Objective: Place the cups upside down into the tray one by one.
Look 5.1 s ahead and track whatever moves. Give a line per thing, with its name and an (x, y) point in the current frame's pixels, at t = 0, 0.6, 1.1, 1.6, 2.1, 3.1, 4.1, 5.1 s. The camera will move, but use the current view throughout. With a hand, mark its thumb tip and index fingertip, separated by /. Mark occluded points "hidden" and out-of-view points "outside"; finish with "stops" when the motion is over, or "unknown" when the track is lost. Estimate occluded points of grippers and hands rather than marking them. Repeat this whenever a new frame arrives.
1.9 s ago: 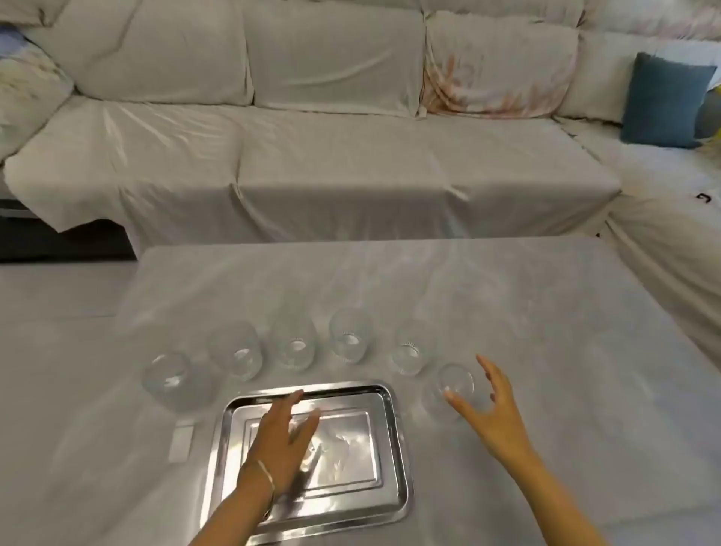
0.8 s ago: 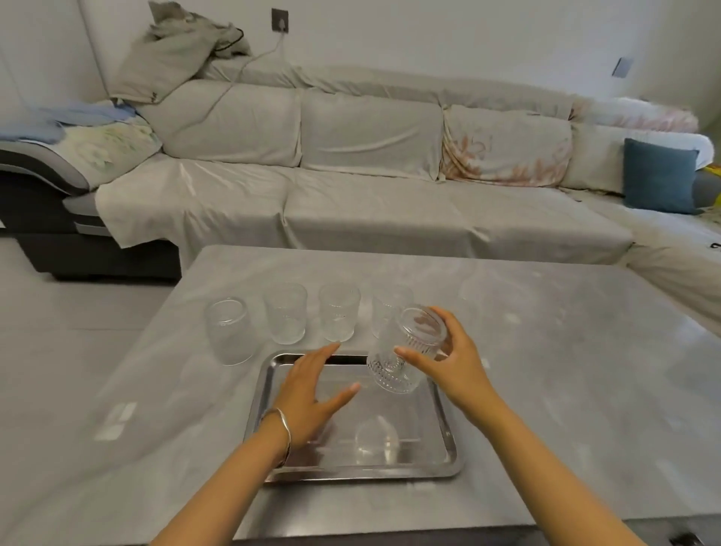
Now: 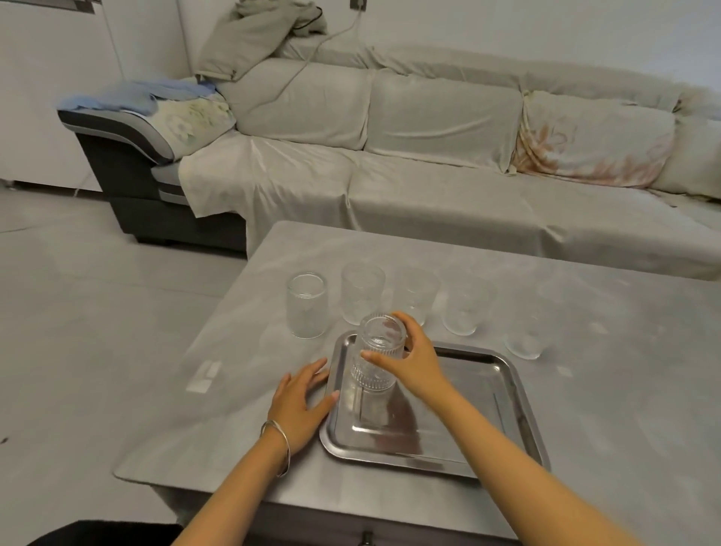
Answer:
ribbed clear glass cup: (415, 296) (415, 296) (415, 296) (413, 298) (435, 249) (461, 323) (434, 360) (427, 364)
left hand: (337, 387)/(325, 355) (340, 390)/(330, 361) (333, 284)/(327, 262) (376, 280)/(354, 258) (392, 257)/(375, 246) (479, 285)/(453, 241) (391, 328)/(381, 319) (328, 277)/(308, 254)
right hand: (361, 355)/(384, 314) (359, 353)/(382, 314) (420, 285)/(434, 259) (397, 294)/(414, 261) (447, 234)/(457, 210) (454, 329)/(451, 288) (413, 376)/(440, 328) (409, 307)/(407, 289)

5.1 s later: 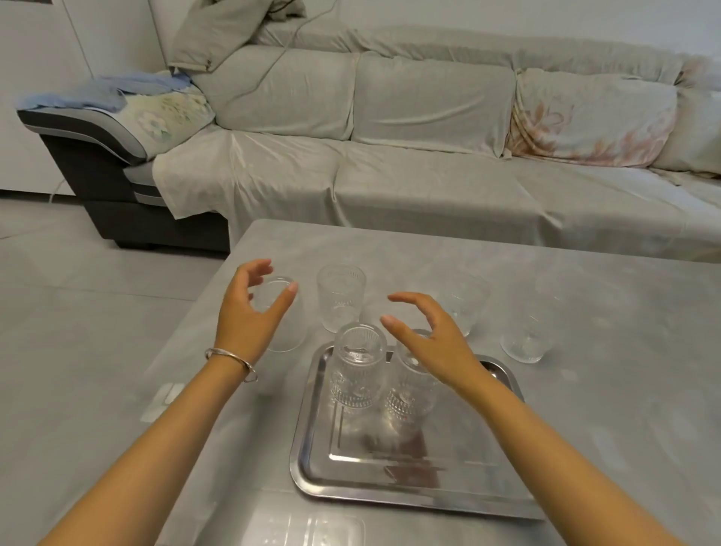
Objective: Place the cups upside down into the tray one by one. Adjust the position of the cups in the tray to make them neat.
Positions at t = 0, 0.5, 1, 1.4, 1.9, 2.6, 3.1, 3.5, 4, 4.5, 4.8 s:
ribbed clear glass cup: (279, 313) (279, 313) (300, 270) (432, 298) (508, 327) (478, 379) stops
ribbed clear glass cup: (532, 331) (532, 331) (532, 331) (532, 331) (532, 331) (532, 331) (532, 331) (532, 331) (535, 327) (562, 301) (483, 285)
left hand: (295, 284)/(271, 259) (300, 308)/(271, 278) (323, 262)/(300, 226) (457, 286)/(433, 233) (454, 300)/(444, 288) (425, 337)/(413, 332) (425, 338)/(412, 334) (438, 328)/(431, 324) (455, 327)/(450, 326) (462, 316)/(450, 304) (462, 294)/(465, 288)
right hand: (385, 318)/(385, 295) (358, 330)/(364, 310) (358, 309)/(368, 267) (416, 324)/(424, 258) (494, 350)/(511, 291) (457, 395)/(483, 341) (452, 400)/(479, 345) (523, 346)/(530, 312) (519, 314)/(551, 284) (562, 295)/(598, 262) (542, 281)/(547, 250)

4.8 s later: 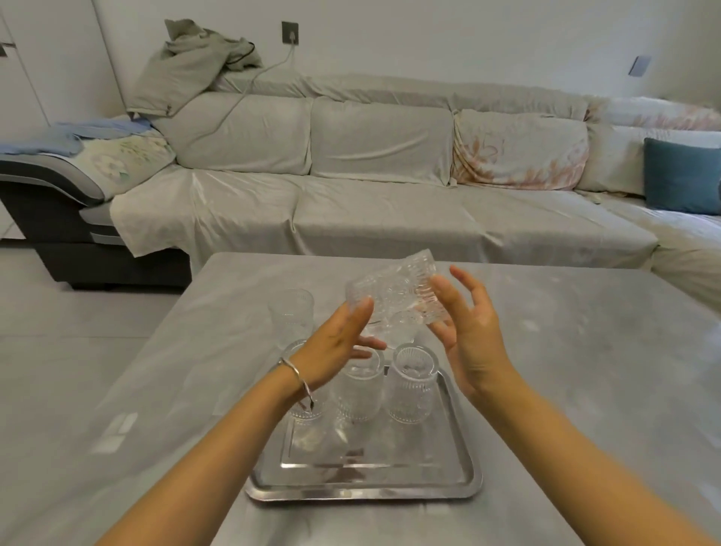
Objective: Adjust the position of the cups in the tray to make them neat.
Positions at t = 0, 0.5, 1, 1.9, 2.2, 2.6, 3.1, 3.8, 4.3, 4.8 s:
ribbed clear glass cup: (395, 294) (302, 362) (299, 420) (300, 432) stops
ribbed clear glass cup: (292, 316) (292, 316) (292, 316) (292, 316) (292, 316) (292, 316) (292, 318) (308, 255) (357, 291) (381, 386)
left hand: (372, 302)/(384, 298) (269, 346)/(276, 331) (289, 405)/(286, 369) (294, 432)/(290, 387) (292, 434)/(290, 385) (257, 320)/(256, 304) (307, 315)/(287, 279) (283, 232)/(294, 234) (323, 283)/(327, 277) (320, 380)/(317, 349)
right hand: (427, 286)/(443, 262) (327, 378)/(325, 356) (294, 444)/(306, 394) (292, 460)/(314, 390) (296, 455)/(315, 386) (324, 326)/(332, 300) (322, 316)/(326, 300) (337, 262)/(339, 249) (384, 293)/(383, 265) (395, 393)/(397, 330)

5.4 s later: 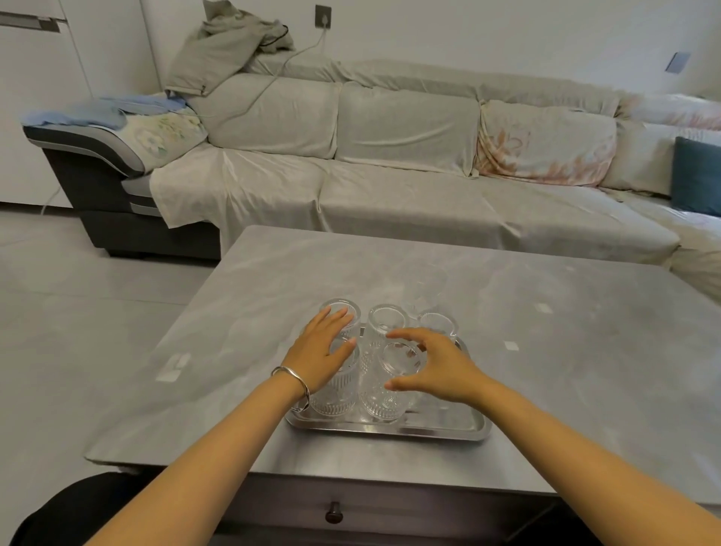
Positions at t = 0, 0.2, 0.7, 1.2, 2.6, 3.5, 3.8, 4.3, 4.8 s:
ribbed clear glass cup: (426, 292) (426, 292) (426, 292) (426, 292) (412, 249) (468, 357) (450, 377) (443, 386) (441, 387)
left hand: (354, 336)/(351, 308) (355, 336)/(351, 308) (356, 335)/(353, 308) (367, 286)/(368, 272) (398, 224)/(396, 226) (396, 343)/(390, 314) (396, 353)/(391, 320) (395, 353)/(391, 319) (399, 352)/(385, 309)
right hand: (382, 383)/(384, 330) (379, 382)/(380, 330) (376, 383)/(378, 332) (433, 283)/(441, 263) (420, 271)/(419, 248) (455, 378)/(474, 331) (434, 396)/(455, 348) (424, 402)/(449, 351) (423, 406)/(450, 353)

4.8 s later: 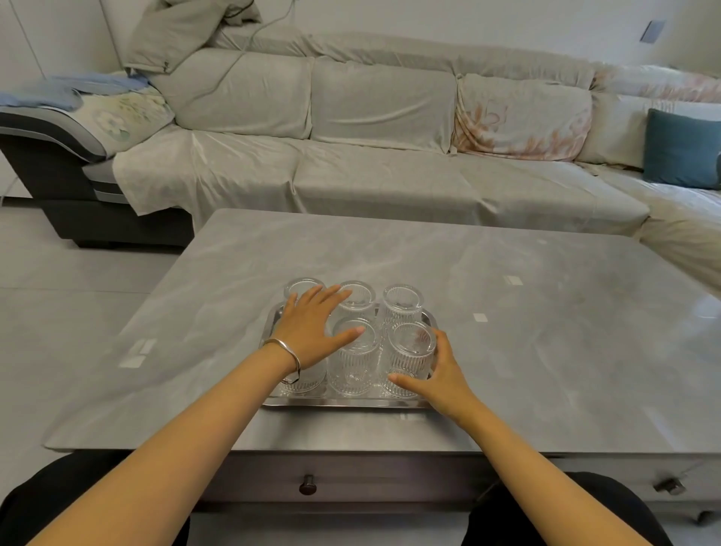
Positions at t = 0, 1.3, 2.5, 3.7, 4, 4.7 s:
left hand: (362, 326)/(350, 285) (314, 383)/(290, 304) (339, 355)/(329, 291) (319, 314)/(319, 287) stops
right hand: (388, 378)/(416, 326) (392, 391)/(416, 308) (358, 362)/(353, 312) (394, 322)/(400, 292) stops

